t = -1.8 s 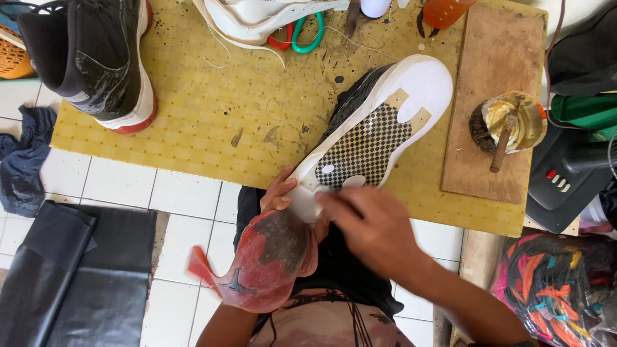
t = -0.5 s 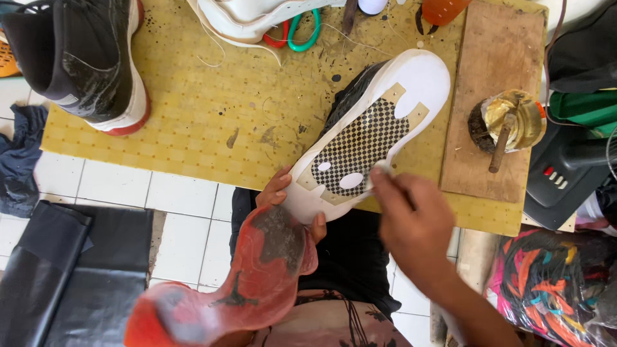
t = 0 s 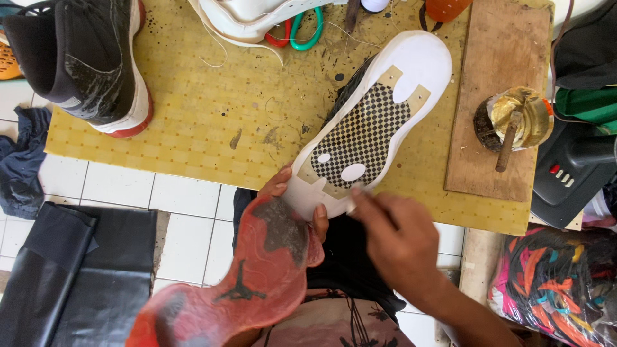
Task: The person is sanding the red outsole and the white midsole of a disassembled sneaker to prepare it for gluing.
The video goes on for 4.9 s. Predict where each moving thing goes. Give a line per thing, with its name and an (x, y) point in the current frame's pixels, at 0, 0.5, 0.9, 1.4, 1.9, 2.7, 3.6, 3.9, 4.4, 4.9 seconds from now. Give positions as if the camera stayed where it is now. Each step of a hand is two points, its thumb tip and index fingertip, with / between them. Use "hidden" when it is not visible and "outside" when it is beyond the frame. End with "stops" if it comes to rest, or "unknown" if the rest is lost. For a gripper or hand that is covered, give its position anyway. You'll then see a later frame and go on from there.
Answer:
black sneaker with white midsole and peeled red outsole: (366, 130) (366, 130) (360, 157) (364, 162) (365, 160) (375, 163) (384, 165) stops
small folded piece of sandpaper: (354, 198) (335, 208) (394, 156) (328, 205) (361, 167) (400, 160) (387, 178) (376, 184) (406, 174) (393, 180)
left hand: (294, 191)/(288, 171) (290, 192)/(287, 174) (316, 238)/(280, 211) (320, 239)/(288, 224) (332, 241)/(296, 225) (341, 242)/(318, 232) (345, 245)/(332, 236) (346, 242)/(331, 235) stops
right hand: (357, 213)/(350, 204) (353, 212)/(350, 200) (388, 177)/(388, 164) (350, 212)/(352, 204) (373, 177)/(383, 187) (387, 177)/(383, 199) (387, 192)/(387, 179) (384, 195)/(384, 185) (402, 187)/(397, 180) (381, 201)/(380, 190)

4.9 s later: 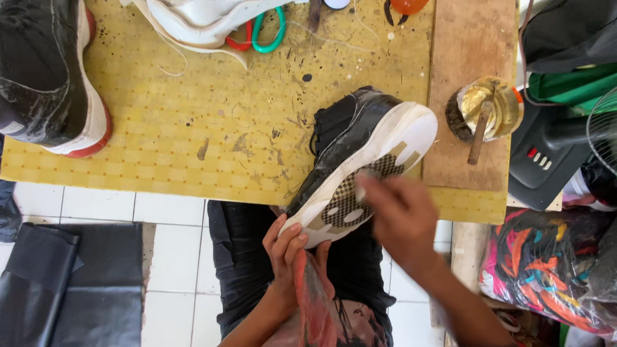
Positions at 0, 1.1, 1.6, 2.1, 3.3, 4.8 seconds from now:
black sneaker with white midsole and peeled red outsole: (357, 168) (356, 168) (352, 173) (345, 173) (348, 165) (344, 172)
small folded piece of sandpaper: (363, 183) (342, 220) (394, 215) (373, 203) (365, 199) (368, 191)
left hand: (326, 248)/(304, 241) (325, 247)/(305, 239) (301, 242)/(294, 250) (257, 213)/(256, 155) (364, 148)/(375, 105) (356, 152)/(364, 110)
right hand: (353, 205)/(351, 194) (357, 221)/(350, 212) (371, 215)/(388, 229) (359, 206)/(367, 190) (361, 200)/(356, 190) (359, 187)/(357, 181)

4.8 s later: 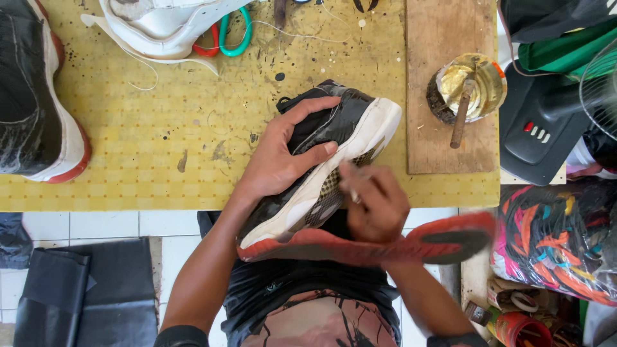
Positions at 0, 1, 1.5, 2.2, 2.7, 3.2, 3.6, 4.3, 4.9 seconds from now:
small folded piece of sandpaper: (351, 185) (347, 184) (372, 136) (313, 230) (326, 209) (307, 220) (328, 193) (314, 188) (307, 190)
left hand: (333, 148)/(336, 104) (328, 144)/(327, 101) (319, 142)/(315, 103) (314, 141)/(306, 105) (316, 142)/(310, 105) (316, 143)/(310, 106) (314, 140)/(298, 97) outside/(408, 293) (289, 327)/(282, 299)
right hand: (342, 182)/(339, 176) (350, 182)/(344, 170) (360, 147)/(364, 129) (290, 262)/(304, 224) (306, 232)/(309, 214) (301, 245)/(307, 222) (312, 234)/(320, 203) (326, 206)/(307, 190) (328, 200)/(298, 192)

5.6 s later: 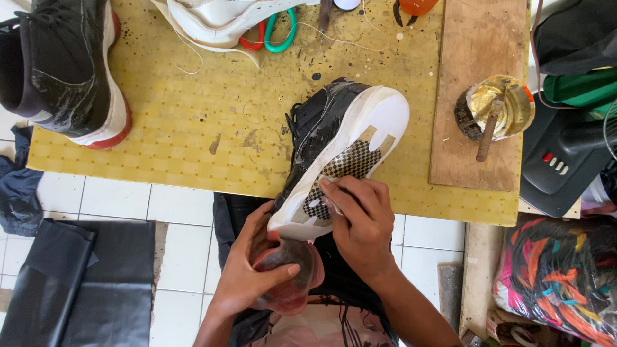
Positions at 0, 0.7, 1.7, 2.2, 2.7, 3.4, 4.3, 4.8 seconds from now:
black sneaker with white midsole and peeled red outsole: (339, 159) (336, 152) (351, 158) (356, 162) (342, 148) (337, 138) (327, 135) (307, 166)
small folded piece of sandpaper: (330, 188) (307, 231) (358, 224) (370, 219) (328, 211) (326, 212) (343, 225) (338, 222)
left hand: (297, 271)/(272, 207) (308, 270)/(296, 233) (337, 270)/(329, 242) (339, 273)/(338, 249) (307, 259)/(296, 211) (298, 237)/(277, 188) (293, 241)/(302, 207) (241, 268)/(238, 208)
right hand: (331, 195)/(324, 185) (324, 229)/(313, 222) (378, 240)/(349, 225) (393, 238)/(364, 220) (353, 217)/(325, 218) (340, 208)/(334, 200) (349, 223)/(343, 214) (338, 219)/(335, 213)

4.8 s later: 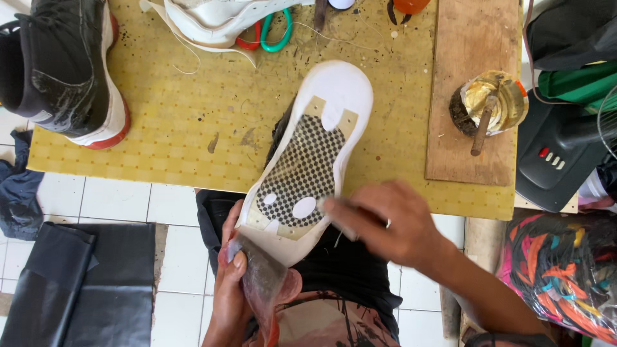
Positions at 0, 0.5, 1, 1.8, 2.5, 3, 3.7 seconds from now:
black sneaker with white midsole and peeled red outsole: (307, 162) (295, 163) (300, 171) (313, 186) (315, 193) (313, 193) (308, 188)
small folded piece of sandpaper: (337, 216) (318, 222) (336, 184) (321, 196) (367, 167) (361, 159) (353, 146)
left hand: (242, 263)/(239, 205) (232, 255)/(240, 223) (235, 262)/(249, 207) (259, 275)/(250, 225) (283, 273)/(258, 234) (297, 284)/(265, 242) (321, 218)/(298, 145)
right hand: (338, 214)/(334, 208) (327, 228)/(312, 220) (345, 208)/(329, 200) (354, 201)/(335, 193) (381, 177)/(367, 161) (322, 220)/(320, 200) (343, 189)/(351, 157)

